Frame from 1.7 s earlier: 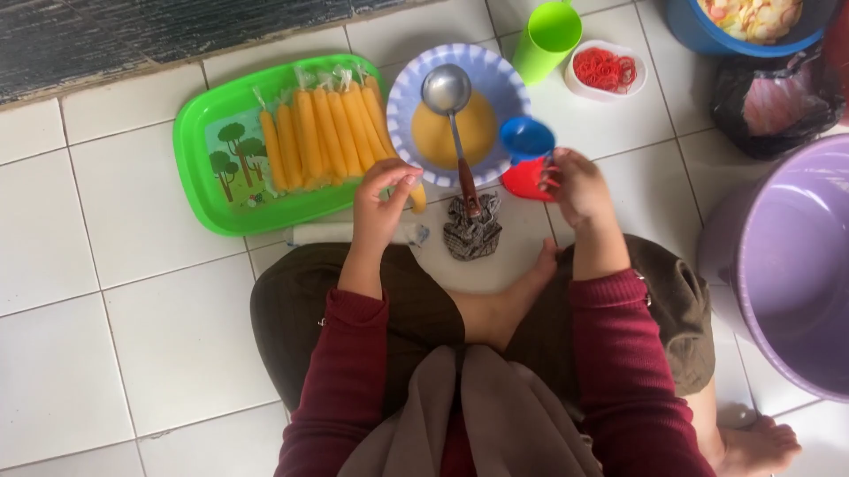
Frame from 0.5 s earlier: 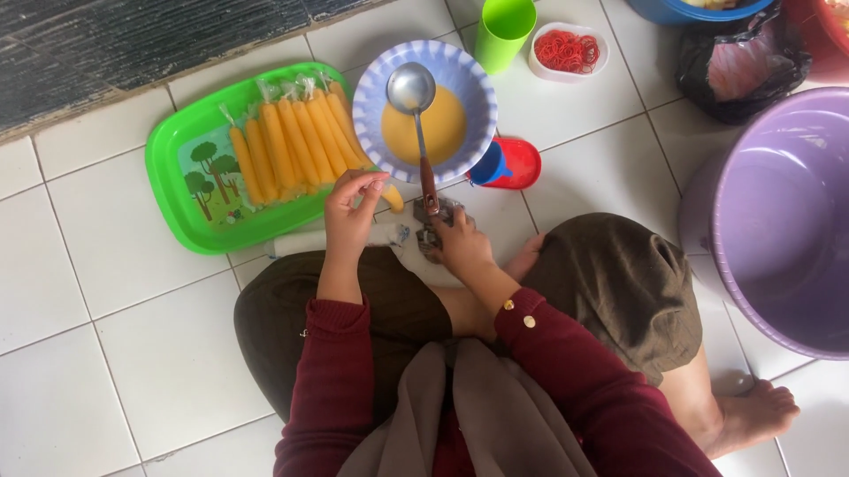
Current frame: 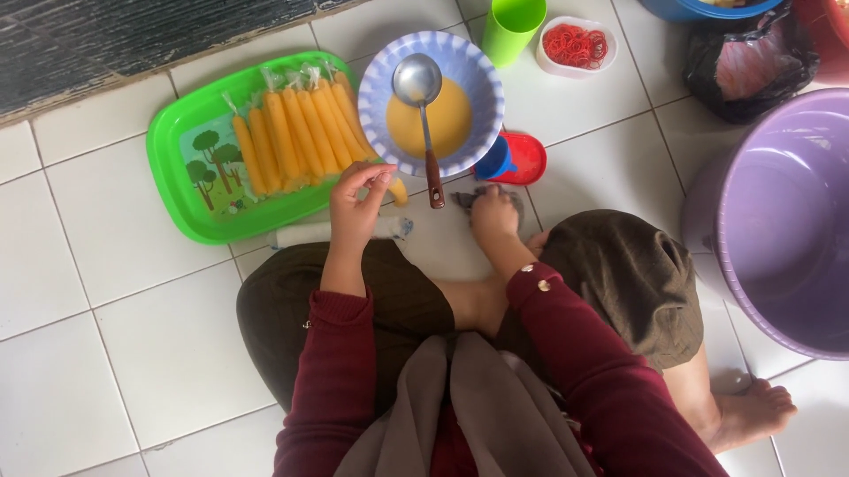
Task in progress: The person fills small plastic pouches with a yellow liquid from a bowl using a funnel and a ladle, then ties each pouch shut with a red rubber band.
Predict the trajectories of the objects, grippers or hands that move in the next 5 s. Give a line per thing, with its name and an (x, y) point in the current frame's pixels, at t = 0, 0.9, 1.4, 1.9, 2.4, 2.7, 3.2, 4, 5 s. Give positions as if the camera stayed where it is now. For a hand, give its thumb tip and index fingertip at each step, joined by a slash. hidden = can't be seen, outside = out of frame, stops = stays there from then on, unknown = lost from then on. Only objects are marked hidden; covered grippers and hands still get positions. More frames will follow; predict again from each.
filled yellow plastic pouch: (397, 189) (459, 287) (481, 324) (517, 319) (447, 175) (363, 204) (445, 398) (443, 258) (477, 254)
checkered cloth rag: (486, 203) (464, 221) stops
left hand: (391, 175)/(396, 167) (442, 265)/(458, 251) (534, 295)/(518, 302) (562, 270)/(542, 321) (441, 166)/(434, 180) (457, 204)/(442, 218) (541, 383)/(537, 397) (456, 203)/(448, 209) (426, 187)/(430, 183)
right hand: (487, 208)/(489, 204) (424, 262)/(414, 254) (487, 264)/(471, 256) (525, 360)/(514, 366) (459, 201)/(431, 206) (470, 221)/(477, 245) (493, 329)/(505, 330) (471, 186)/(484, 205) (445, 175)/(459, 188)

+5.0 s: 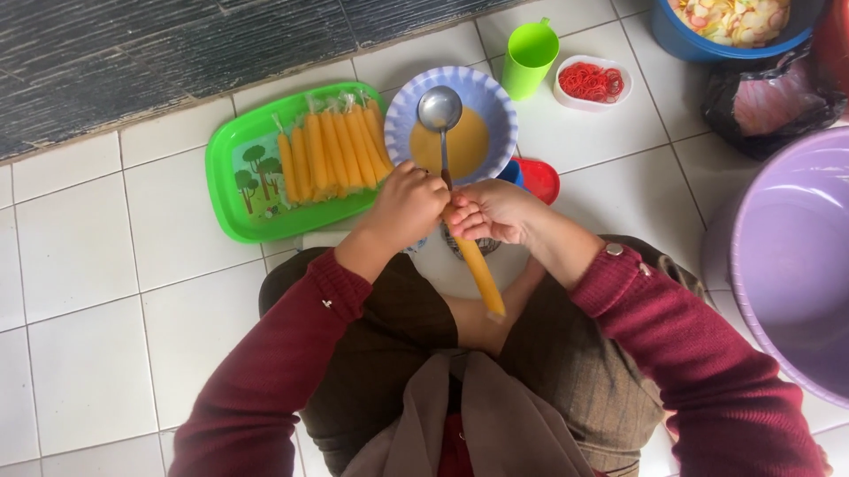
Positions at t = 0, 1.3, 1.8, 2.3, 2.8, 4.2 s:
filled yellow plastic pouch: (478, 269) (467, 217) (470, 224) (478, 218) (486, 215) hidden
left hand: (435, 205)/(438, 201) (466, 230)/(450, 233) (459, 224)/(452, 229) (478, 218)/(474, 218) (475, 215)/(484, 204) (485, 216)/(466, 228)
right hand: (451, 194)/(462, 206) (468, 225)/(464, 215) (472, 229)/(471, 219) (484, 219)/(484, 212) (488, 205)/(487, 202) (482, 215)/(482, 209)

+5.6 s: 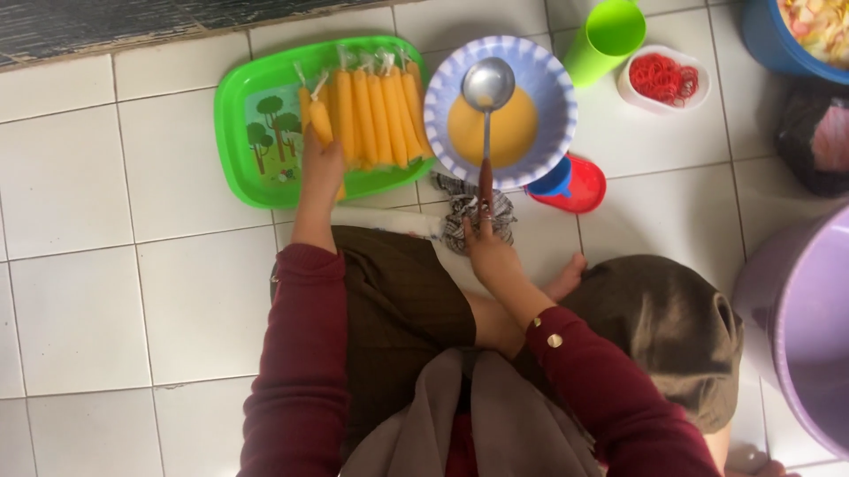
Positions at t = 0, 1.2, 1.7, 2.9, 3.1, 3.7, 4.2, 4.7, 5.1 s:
filled yellow plastic pouch: (322, 129) (352, 107) stops
checkered cloth rag: (476, 217) (497, 224) stops
clear plastic pouch: hidden hidden hidden (444, 204) (458, 208) (536, 270) (554, 253) (547, 272) (553, 255)
left hand: (351, 112)/(335, 82) (416, 204)/(416, 192) (416, 214)/(423, 198) (353, 181)/(380, 160) (387, 211)/(412, 180) (528, 326)/(541, 251) (539, 284)/(525, 265) (528, 306)/(547, 294) (551, 287)/(549, 283)
right hand: (487, 254)/(466, 217) (446, 227)/(430, 222) (438, 230)/(442, 234) (506, 201)/(517, 181) (528, 190)/(524, 181) (551, 230)/(521, 230) (596, 196)/(580, 195) (576, 176)/(543, 198) (607, 147)/(563, 175)

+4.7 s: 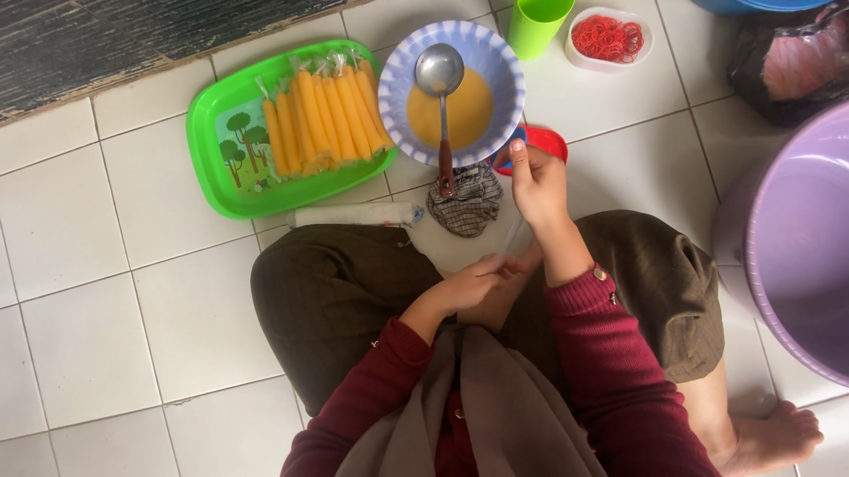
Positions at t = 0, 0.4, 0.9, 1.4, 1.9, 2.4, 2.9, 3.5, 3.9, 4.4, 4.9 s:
blue plastic funnel: (512, 146) (512, 146) (512, 146) (512, 146) (511, 152) (559, 131) (480, 167) (482, 164) (486, 173) (472, 180) (425, 177)
clear plastic pouch: (512, 238) (518, 223) (533, 219) (458, 188) (417, 176) (412, 172) (425, 182) (426, 173) (432, 174) (428, 183) (400, 171)
left hand: (502, 277)/(521, 263) (520, 253)/(522, 253) (528, 272)/(523, 285) (447, 212)/(436, 161) (430, 164)/(436, 159) (429, 161)/(431, 160) (438, 175)/(438, 170) (437, 178)/(439, 169) (439, 178)/(439, 168) (446, 185)/(444, 172) (426, 175)/(414, 188)
right hand: (517, 139)/(493, 166) (550, 110)/(515, 144) (591, 101)/(550, 129) (500, 137)/(463, 142) (516, 147)/(547, 142) (582, 145)/(575, 154) (498, 170)/(491, 177) (501, 167)/(493, 171) (506, 171)/(496, 180) (492, 173)/(483, 188) (480, 142)/(457, 151)

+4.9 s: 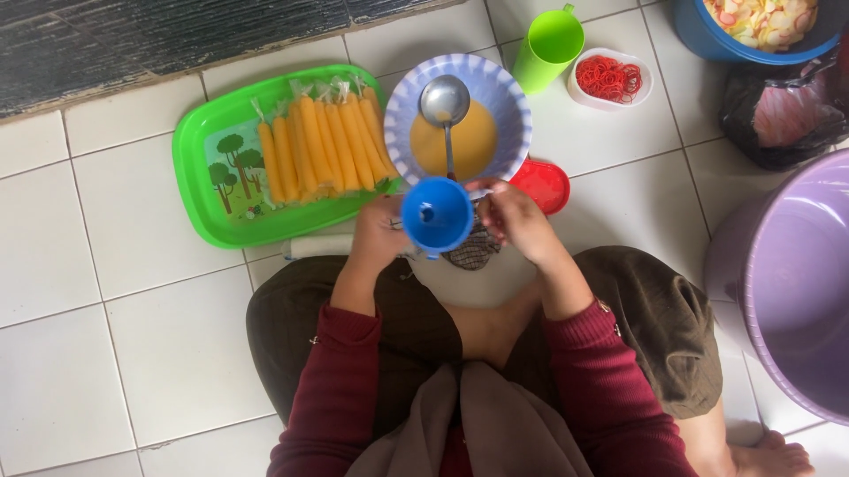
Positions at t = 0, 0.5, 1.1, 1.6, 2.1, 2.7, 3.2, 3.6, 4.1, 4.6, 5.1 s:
blue plastic funnel: (436, 215) (344, 176) (353, 169) (369, 166) (398, 163) (408, 176) (396, 164) (391, 183) (389, 162) (394, 164) (401, 179)
clear plastic pouch: (415, 212) (385, 199) (377, 209) hidden hidden hidden hidden hidden hidden hidden hidden
metal ladle with wooden handle: (448, 144) (470, 149) (517, 132) (487, 172) (553, 135) (504, 214) (573, 149) (518, 140) (490, 154) (548, 141) (510, 197)
left hand: (440, 215)/(427, 228) (379, 184)/(353, 217) (368, 189)/(363, 208) (376, 189)/(373, 180) (402, 191)/(395, 172) (413, 188)/(411, 177) (399, 189)/(387, 210) (399, 191)/(377, 226) (391, 181)/(393, 199) (396, 188)/(396, 197) (406, 192)/(395, 211)
right hand: (498, 184)/(470, 189) (479, 190)/(489, 184) (514, 180)/(517, 175) (557, 171)/(549, 172) (713, 152)/(685, 150) (571, 389)/(577, 348) (722, 220)/(702, 201) (493, 180)/(518, 165) (535, 150)/(534, 148) (667, 170)/(663, 154) (583, 364)/(610, 319)

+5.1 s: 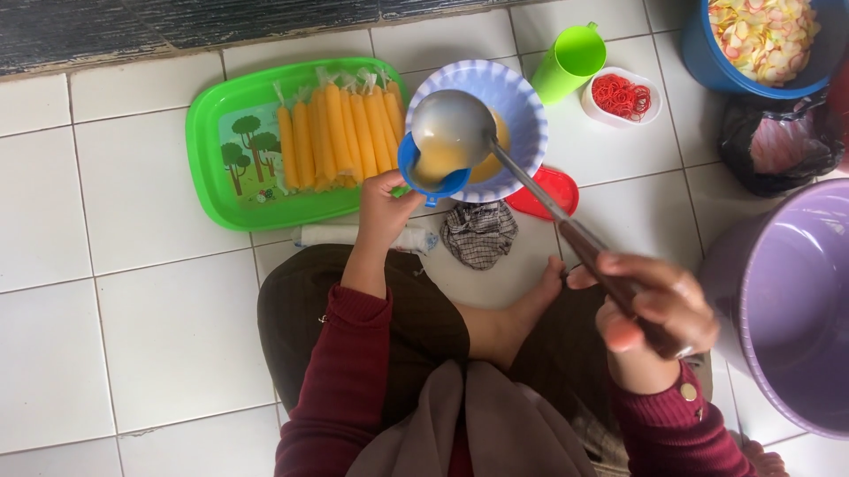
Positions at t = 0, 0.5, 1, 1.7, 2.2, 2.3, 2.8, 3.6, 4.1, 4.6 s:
blue plastic funnel: (432, 170) (431, 171) (430, 157) (425, 155) (431, 161) (430, 162) (424, 161) (422, 153) (423, 155) (424, 169)
metal ladle with wooden handle: (539, 195) (553, 167) (523, 135) (534, 144) (549, 164) (533, 181) (558, 162) (499, 174) (579, 151) (521, 197)
left hand: (433, 184)/(422, 201) (425, 187)/(405, 202) (422, 180)/(425, 191) (418, 178)/(416, 194) (429, 181)/(430, 176) (428, 182)/(422, 192) (418, 187)/(411, 196) (416, 183)/(418, 171) (422, 185)/(416, 197) (419, 191)/(395, 198)
right hand: (627, 344)/(651, 304) (741, 242)/(723, 209) (520, 178)/(525, 174) (622, 152)/(625, 158) (665, 272)/(684, 240) (608, 325)/(635, 294) (744, 226)/(722, 207) (560, 190)/(552, 191) (715, 206)/(708, 180) (606, 328)/(621, 284)

